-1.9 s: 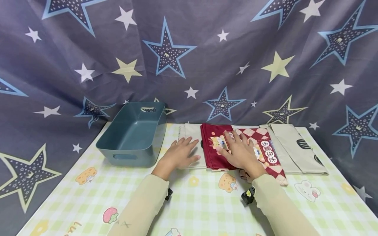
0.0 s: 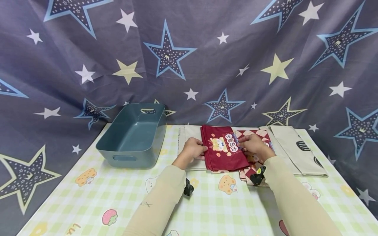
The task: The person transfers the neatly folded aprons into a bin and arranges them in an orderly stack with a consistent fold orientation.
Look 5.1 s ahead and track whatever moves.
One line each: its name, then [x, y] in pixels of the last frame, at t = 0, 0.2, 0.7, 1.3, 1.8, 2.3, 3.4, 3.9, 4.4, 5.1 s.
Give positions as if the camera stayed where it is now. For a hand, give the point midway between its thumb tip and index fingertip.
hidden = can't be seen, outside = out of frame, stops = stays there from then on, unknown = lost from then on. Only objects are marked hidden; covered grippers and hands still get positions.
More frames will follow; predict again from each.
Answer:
folded red apron with cartoon dog print: [223, 147] [223, 147] [224, 146] [224, 143] [221, 140] [212, 134] [185, 126] [173, 126] [160, 123] [140, 123]
left hand: [200, 146] [201, 146] [203, 144] [203, 140] [199, 137] [190, 131] [163, 120] [151, 119] [140, 116] [122, 116]
right hand: [232, 143] [232, 143] [231, 142] [231, 137] [229, 134] [222, 128] [198, 123] [187, 123] [178, 116] [165, 115]

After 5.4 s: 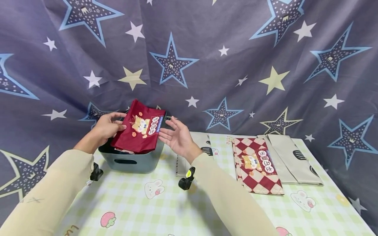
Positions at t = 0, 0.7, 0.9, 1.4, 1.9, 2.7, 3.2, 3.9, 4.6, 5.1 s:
folded red apron with cartoon dog print: [140, 127] [140, 146] stops
folded cream apron with black utensil print: [185, 164] [185, 164] [185, 164] [185, 164] [185, 164] [185, 164] [185, 164] [185, 164] [199, 154] [200, 154]
left hand: [123, 121] [116, 121] [118, 121] [128, 122] [139, 121] [170, 129] [182, 133] [178, 146] [174, 150] [179, 153]
right hand: [164, 119] [165, 120] [166, 120] [168, 120] [178, 122] [193, 127] [202, 130] [207, 144] [205, 151] [206, 153]

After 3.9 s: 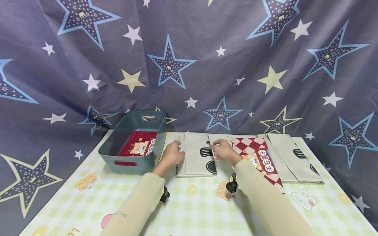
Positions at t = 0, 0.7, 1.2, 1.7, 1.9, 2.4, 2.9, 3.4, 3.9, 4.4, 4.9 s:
folded cream apron with black utensil print: [196, 154] [197, 154] [198, 155] [200, 153] [201, 152] [201, 146] [196, 138] [188, 133] [179, 130] [169, 130] [157, 131]
left hand: [178, 147] [174, 151] [179, 153] [182, 150] [183, 149] [182, 143] [177, 133] [170, 129] [161, 126] [151, 126] [141, 127]
right hand: [206, 144] [204, 151] [206, 153] [206, 150] [208, 148] [208, 143] [204, 134] [197, 129] [188, 125] [178, 125] [168, 124]

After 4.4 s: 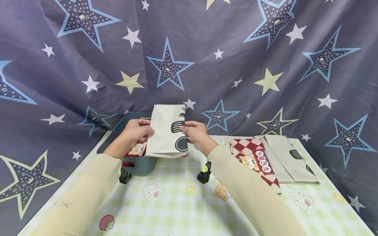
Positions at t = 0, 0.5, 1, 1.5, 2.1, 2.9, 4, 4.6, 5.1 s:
folded cream apron with black utensil print: [168, 130] [156, 132] [146, 132] [139, 132] [141, 144] stops
left hand: [150, 127] [140, 128] [131, 127] [125, 128] [116, 127] [125, 130] [154, 130] [169, 131] [181, 135]
right hand: [177, 126] [167, 125] [159, 123] [153, 122] [155, 127] [160, 126] [193, 131] [214, 132] [237, 131]

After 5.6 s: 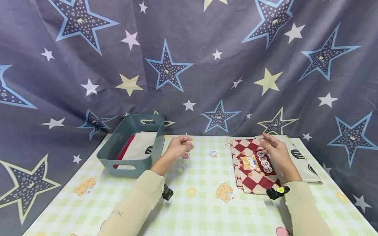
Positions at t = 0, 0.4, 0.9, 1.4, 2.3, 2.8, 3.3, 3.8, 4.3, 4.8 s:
folded red and cream checkered apron: [253, 163] [253, 163] [253, 163] [253, 163] [254, 162] [254, 162] [254, 161] [249, 157] [244, 153] [238, 150]
left hand: [188, 143] [195, 148] [204, 152] [215, 156] [230, 161] [231, 161] [234, 161] [229, 157] [224, 154] [219, 151]
right hand: [256, 136] [260, 141] [262, 146] [264, 154] [263, 160] [261, 161] [261, 159] [256, 153] [252, 148] [247, 145]

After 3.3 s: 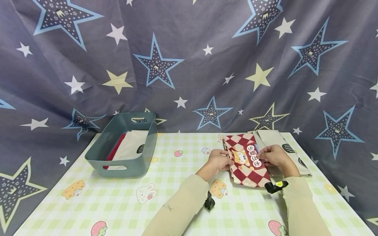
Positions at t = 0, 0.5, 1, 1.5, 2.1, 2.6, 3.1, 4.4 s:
folded red and cream checkered apron: [246, 158] [242, 154] [237, 150] [232, 147] [222, 142] [213, 139] [201, 137] [162, 134]
left hand: [227, 158] [221, 154] [217, 151] [212, 148] [203, 143] [194, 139] [181, 137] [142, 132]
right hand: [253, 155] [248, 149] [244, 144] [239, 142] [231, 137] [222, 134] [211, 132] [174, 128]

